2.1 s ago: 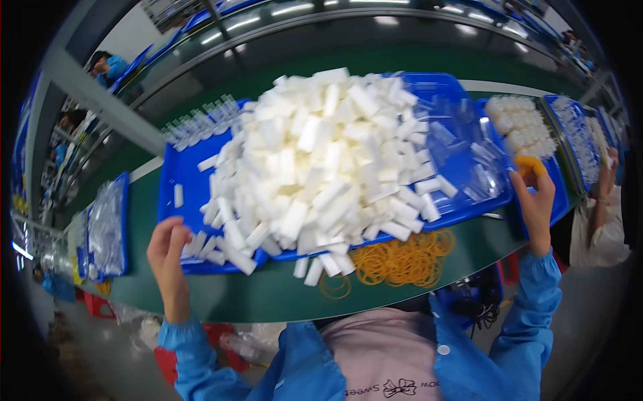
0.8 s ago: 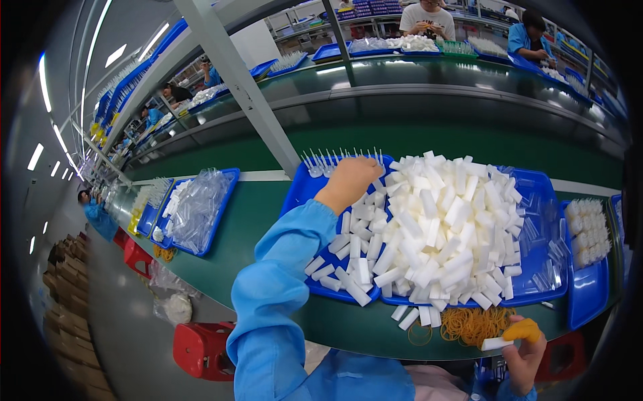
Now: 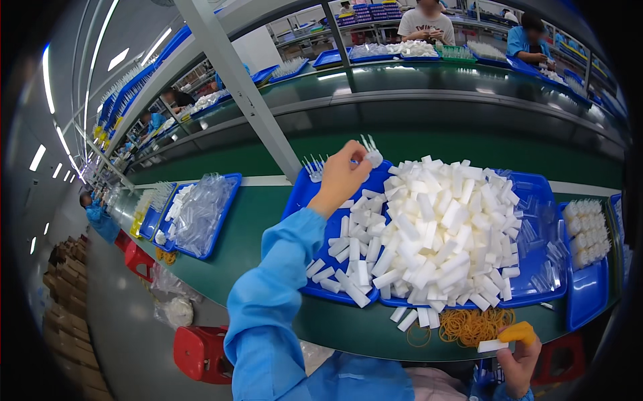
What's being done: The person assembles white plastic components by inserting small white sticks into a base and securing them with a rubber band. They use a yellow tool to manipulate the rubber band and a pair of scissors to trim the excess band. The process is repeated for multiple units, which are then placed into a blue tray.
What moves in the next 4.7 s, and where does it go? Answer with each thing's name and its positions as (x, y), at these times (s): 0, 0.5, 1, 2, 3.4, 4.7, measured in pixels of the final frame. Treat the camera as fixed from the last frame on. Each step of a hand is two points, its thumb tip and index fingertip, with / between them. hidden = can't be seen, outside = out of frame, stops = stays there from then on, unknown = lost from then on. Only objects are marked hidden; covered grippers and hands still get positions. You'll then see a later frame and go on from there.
white pronged plastic base: (372, 153) (351, 335) (425, 385) (405, 371) (413, 369) (370, 345)
white foam sleeve: (492, 346) (500, 356) (468, 354) (419, 372) hidden hidden
white foam sleeve: (423, 316) (423, 316) (423, 316) (423, 316) (423, 316) (409, 324)
left hand: (368, 162)/(366, 160) (341, 348)/(329, 335) (406, 399)/(414, 388) (398, 382)/(391, 373) (395, 384)/(407, 377) (356, 354)/(352, 344)
right hand: (500, 353)/(504, 341) (509, 348)/(513, 336) (481, 348)/(479, 335) (434, 372)/(437, 351) (451, 354)/(452, 345) (417, 337)/(420, 327)

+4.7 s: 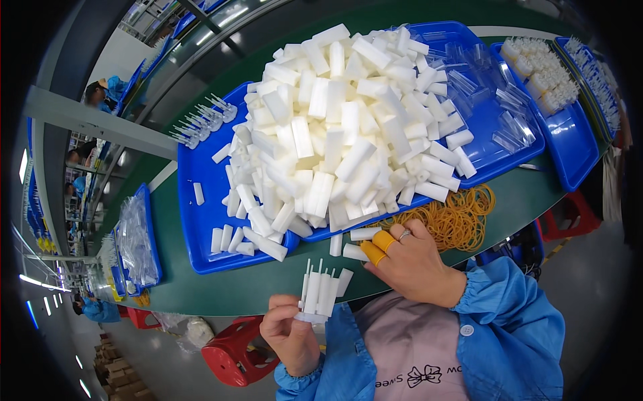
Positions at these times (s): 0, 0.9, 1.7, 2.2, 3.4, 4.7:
white pronged plastic base: (314, 303) (307, 309) (241, 352) (237, 339) (406, 311) (332, 309)
white foam sleeve: (366, 234) (366, 234) (366, 234) (365, 241) (439, 267) hidden
left hand: (304, 320)/(294, 310) (292, 323)/(287, 320) (245, 363)/(234, 351) (235, 355)/(223, 344) (381, 343)/(399, 329) (329, 325)/(310, 314)
right hand: (374, 264)/(372, 250) (406, 249)/(403, 237) (417, 277)/(406, 264) (380, 247)/(371, 238) (446, 250)/(434, 247) (364, 299)/(346, 268)

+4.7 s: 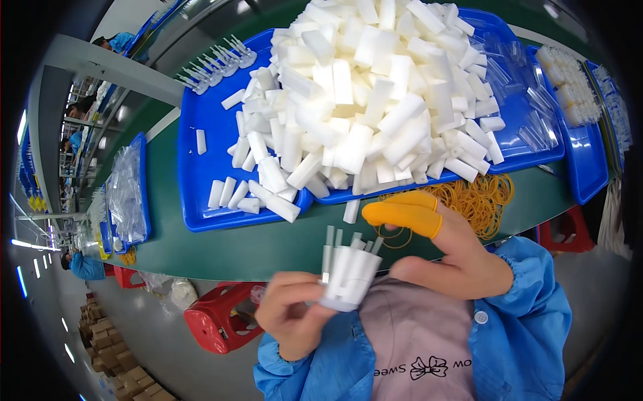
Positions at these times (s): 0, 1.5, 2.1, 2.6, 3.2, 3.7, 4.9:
white pronged plastic base: (346, 284) (394, 286) (343, 295) (349, 308) (409, 292) (423, 284) (422, 238)
white foam sleeve: (351, 211) (351, 211) (351, 209) (411, 248) (436, 243) (438, 271) hidden
left hand: (340, 302)/(320, 288) (375, 317)/(396, 306) (333, 311)/(330, 299) (335, 327)/(342, 329) (381, 323)/(407, 315) (401, 309)/(409, 293) (415, 268)/(409, 263)
right hand: (389, 275)/(375, 237) (421, 250)/(415, 238) (377, 242)/(358, 223) (406, 265)/(398, 235) (440, 217)/(425, 231) (447, 260)/(437, 252) (453, 218)/(446, 208)

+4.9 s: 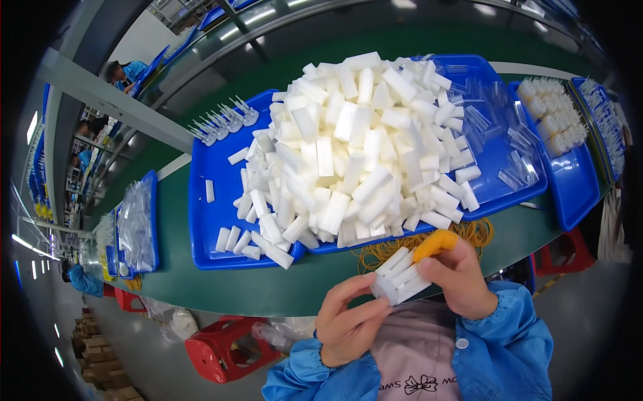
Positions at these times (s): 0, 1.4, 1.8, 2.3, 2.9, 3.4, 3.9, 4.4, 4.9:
white pronged plastic base: (396, 282) (430, 299) (429, 302) (434, 301) (427, 298) (422, 311) (412, 307) (415, 308) (395, 297)
clear plastic tube: hidden (485, 242) (474, 252) (467, 263) (472, 273) (459, 292) (430, 320) (418, 321) hidden
left hand: (392, 306)/(384, 302) (411, 319)/(416, 312) (410, 319)/(411, 308) (415, 321)/(427, 291) (409, 315)/(408, 299) (404, 326)/(403, 312) (399, 328)/(377, 307) (407, 343)/(391, 286) (384, 315)/(365, 267)
right hand: (422, 264)/(418, 256) (497, 235)/(495, 204) (483, 252)/(477, 224) (474, 263)/(474, 234) (481, 269)/(478, 241) (478, 279)/(477, 256) (443, 324)/(452, 304) (434, 342)/(443, 328) (517, 177)/(519, 164)

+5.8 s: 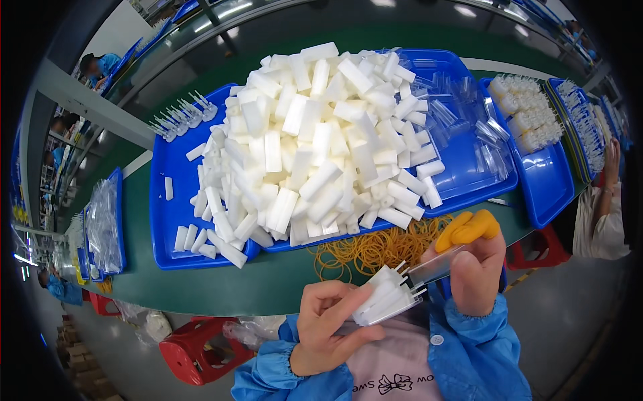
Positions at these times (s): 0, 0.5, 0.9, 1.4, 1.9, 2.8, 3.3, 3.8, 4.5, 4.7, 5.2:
white pronged plastic base: (382, 300) (380, 298) (369, 284) (369, 285) (378, 300) (369, 286) (368, 285) (381, 288) (387, 288) (388, 289) (383, 279)
clear plastic tube: (434, 268) (420, 271) (408, 273) (408, 285) (389, 307) hidden hidden hidden hidden hidden hidden
clear plastic tube: hidden hidden hidden hidden hidden hidden (491, 178) (443, 254) (428, 264) (417, 275) (417, 271)
left hand: (388, 332)/(366, 287) (386, 337)/(368, 292) (376, 316)/(347, 282) (358, 311)/(346, 269) (370, 328)/(361, 290) (357, 314)/(345, 274) (354, 309)/(343, 268) (373, 318)/(360, 274) (384, 318)/(373, 277) (384, 321)/(379, 283) (369, 306)/(359, 269)
right hand: (448, 263)/(456, 236) (428, 271)/(439, 242) (421, 267)/(429, 241) (430, 285)/(441, 261) (405, 310)/(413, 286) (497, 168)/(506, 154) (490, 190)/(491, 171) (446, 262)/(450, 228) (430, 272)/(442, 237) (426, 279)/(434, 240) (434, 268)/(439, 242)

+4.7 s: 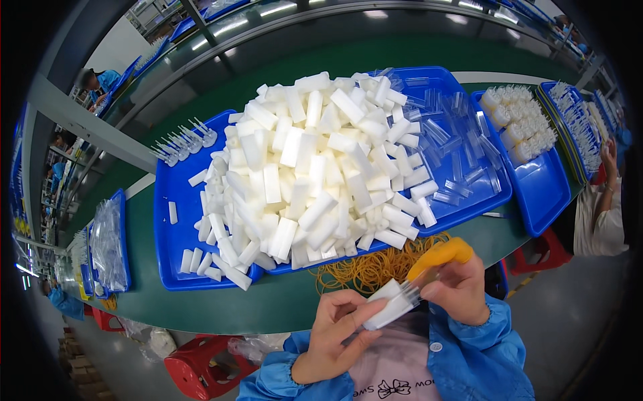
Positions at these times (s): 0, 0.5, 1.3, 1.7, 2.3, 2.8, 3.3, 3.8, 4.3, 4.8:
white pronged plastic base: (386, 306) (380, 296) (380, 305) (367, 301) (385, 307) (391, 307) (390, 305) (382, 308) (381, 303) (375, 301)
clear plastic tube: (412, 292) (412, 288) (393, 312) hidden hidden hidden hidden hidden hidden hidden
clear plastic tube: hidden hidden hidden hidden (434, 265) (420, 283) (424, 288) (404, 312) (392, 312) hidden
left hand: (383, 335)/(377, 300) (368, 322)/(358, 288) (369, 330)/(356, 300) (355, 327)/(341, 298) (378, 338)/(359, 310) (387, 334)/(375, 301) (383, 329)/(371, 299) (367, 331)/(357, 294) (367, 329)/(353, 294) (359, 325)/(348, 293)
right hand: (420, 296)/(427, 259) (428, 284)/(432, 260) (414, 307)/(417, 281) (452, 198)/(454, 186) (440, 269)/(441, 232) (425, 291)/(438, 252) (433, 292)/(438, 261) (419, 313)/(429, 290) (420, 298)/(424, 272) (461, 194)/(465, 175)

